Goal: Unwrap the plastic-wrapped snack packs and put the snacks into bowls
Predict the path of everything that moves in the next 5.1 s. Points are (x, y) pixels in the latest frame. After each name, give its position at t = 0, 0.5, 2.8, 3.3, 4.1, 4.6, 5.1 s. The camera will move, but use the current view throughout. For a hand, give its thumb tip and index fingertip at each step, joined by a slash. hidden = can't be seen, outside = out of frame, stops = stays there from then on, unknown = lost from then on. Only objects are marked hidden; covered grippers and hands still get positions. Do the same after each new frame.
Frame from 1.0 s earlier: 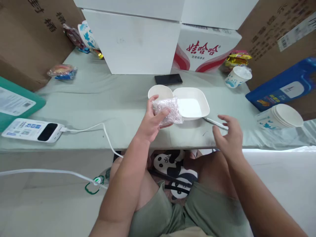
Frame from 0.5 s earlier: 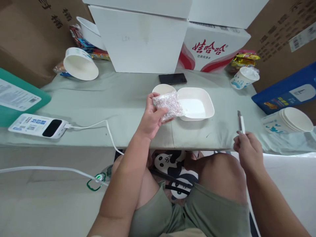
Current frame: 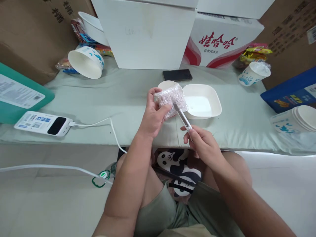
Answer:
small snack pack: (171, 101) (173, 103) (184, 124) (189, 127) (197, 125) (188, 126) (196, 124)
clear plastic wrap: (174, 99) (177, 103) (187, 126) (181, 125) (192, 127) (178, 135) (186, 130)
white utility knife: (184, 118) (233, 131) (243, 132) stops
left hand: (173, 104)/(162, 93) (176, 103)/(161, 96) (188, 108)/(180, 113) (168, 114)/(167, 111) (178, 117)/(176, 119) (178, 131)/(169, 125) (184, 121)/(172, 122)
right hand: (187, 127)/(180, 134) (237, 137)/(235, 133) (198, 127)/(192, 118) (217, 130)/(217, 121) (215, 142)/(215, 146) (190, 133)/(186, 122) (188, 132)/(194, 114)

